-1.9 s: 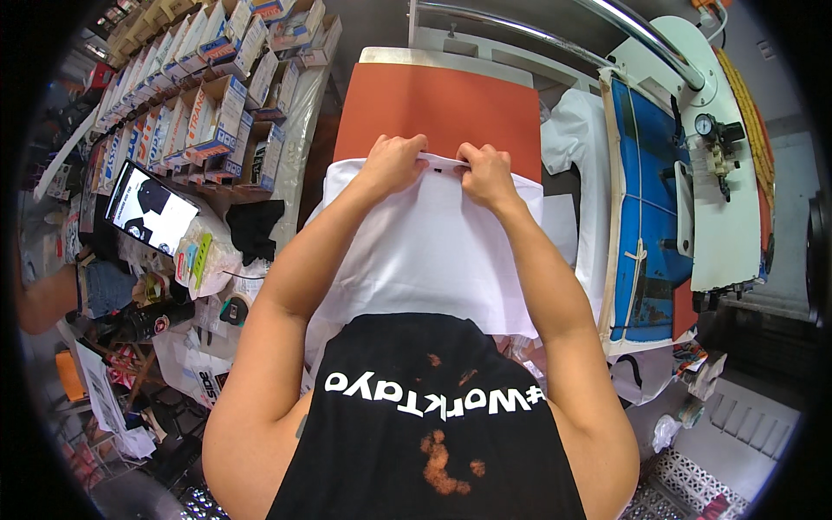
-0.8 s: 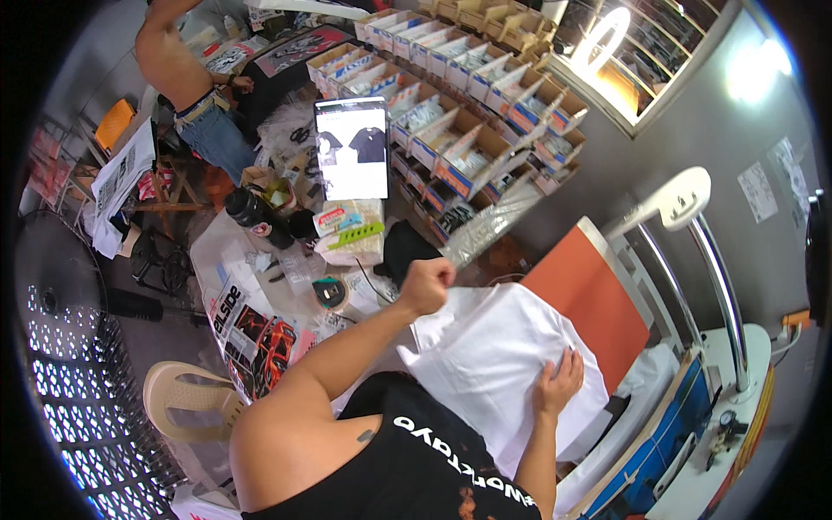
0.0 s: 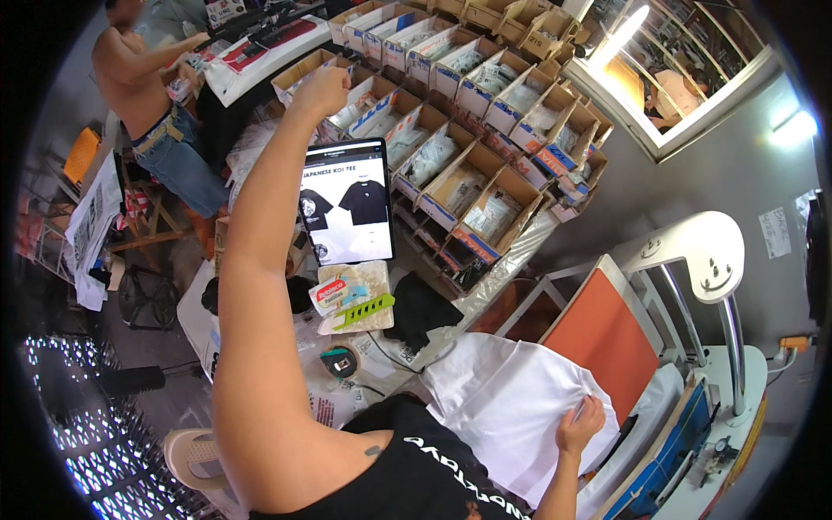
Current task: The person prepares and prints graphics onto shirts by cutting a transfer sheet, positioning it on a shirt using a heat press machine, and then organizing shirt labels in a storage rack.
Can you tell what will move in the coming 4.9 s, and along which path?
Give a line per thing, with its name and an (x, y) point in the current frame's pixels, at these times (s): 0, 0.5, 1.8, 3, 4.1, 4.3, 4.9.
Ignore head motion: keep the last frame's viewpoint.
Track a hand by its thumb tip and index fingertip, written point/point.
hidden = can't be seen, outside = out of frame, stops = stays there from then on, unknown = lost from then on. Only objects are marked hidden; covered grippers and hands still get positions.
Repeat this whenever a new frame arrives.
small neck label transfer: hidden hidden hidden hidden (401, 98) (449, 150) (493, 217)
left hand: (344, 90)/(346, 86) (348, 90)/(349, 87) (378, 116)/(378, 115) (386, 113)/(385, 111) (386, 98)/(386, 101) (421, 148)/(423, 149) (390, 99)/(393, 102)
right hand: (574, 411)/(588, 399) (513, 241)/(513, 244) (525, 269)/(526, 260) (521, 268)/(524, 261) (511, 232)/(533, 207) (460, 191)/(477, 174) (501, 225)/(503, 226)

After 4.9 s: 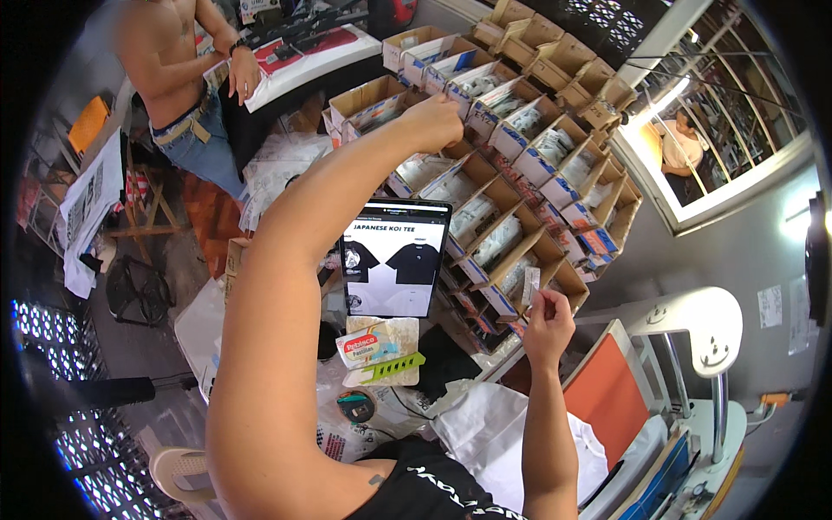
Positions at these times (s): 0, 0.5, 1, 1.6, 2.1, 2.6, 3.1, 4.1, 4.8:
left hand: (440, 144)/(442, 147) (418, 166)/(429, 159) (416, 142)/(416, 138) (423, 149)/(417, 142) (426, 159)/(423, 154) (399, 178)/(400, 175) (402, 177)/(399, 181) (389, 196)/(395, 194) (397, 204)/(405, 197)
right hand: (538, 295)/(538, 296) (541, 306)/(543, 304) (540, 309)/(543, 307) (538, 306)/(541, 304) (535, 304)/(538, 301) (533, 302)/(537, 300) (531, 303)/(534, 299) (435, 168)/(429, 162) (428, 163)/(431, 157)

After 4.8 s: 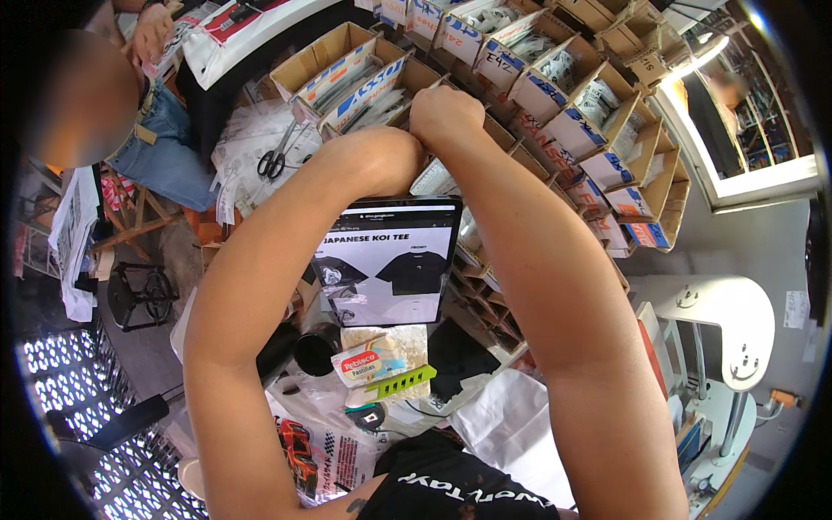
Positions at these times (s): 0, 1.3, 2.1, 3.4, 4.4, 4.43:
left hand: (386, 186)/(397, 174) (392, 148)/(408, 148) (405, 128)/(417, 137) (407, 141)/(416, 131) (415, 123)/(416, 121) (415, 123)/(415, 122)
right hand: (424, 125)/(428, 115) (496, 176)/(493, 164) stops

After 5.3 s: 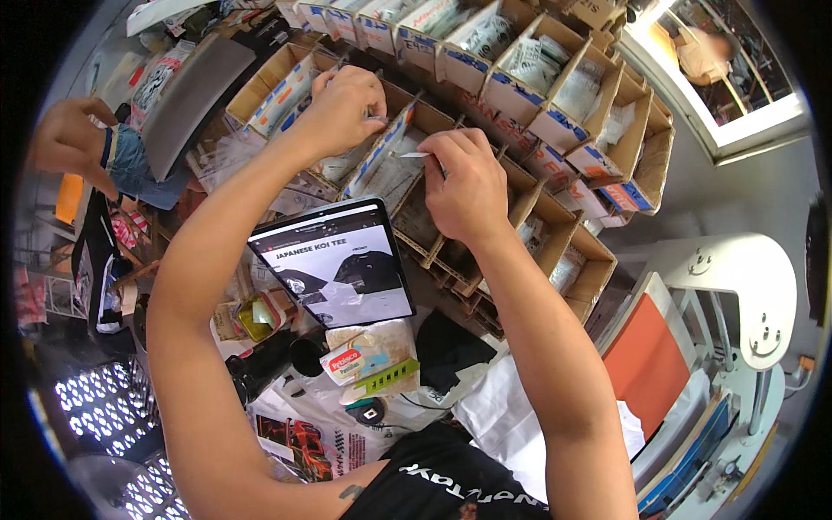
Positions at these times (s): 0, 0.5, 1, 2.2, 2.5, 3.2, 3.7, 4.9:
small neck label transfer: (413, 155) (362, 111) (362, 112) (599, 434) stops
left hand: (374, 125)/(373, 118) (351, 128)/(345, 128) (350, 110)/(350, 104) (568, 451)/(586, 448) (575, 444)/(592, 435) (573, 446)/(592, 434) (574, 447)/(592, 435) (580, 443)/(594, 433)
right hand: (429, 160)/(427, 152) (372, 115)/(387, 114) (607, 396)/(606, 393) (603, 438)/(596, 437) (594, 444)/(609, 434) (578, 451)/(599, 439) stops

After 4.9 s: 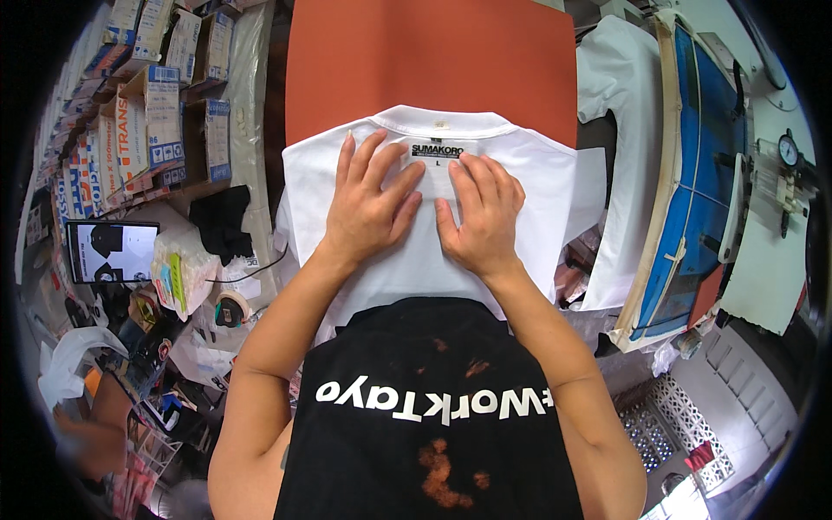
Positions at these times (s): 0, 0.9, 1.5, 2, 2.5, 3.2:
blue and white heat press swing head: (724, 195) (724, 195) (724, 195) (729, 183) (716, 173) (583, 191)
left hand: (415, 195)/(420, 169) (413, 187)/(421, 167) (412, 183)/(422, 163) (259, 231)/(264, 234) (302, 325)/(300, 322) (338, 331)/(336, 322)
right hand: (443, 203)/(455, 168) (444, 198)/(457, 164) (446, 193)/(458, 164) (726, 287)/(734, 296) (714, 266)/(728, 278) (584, 337)/(710, 379)

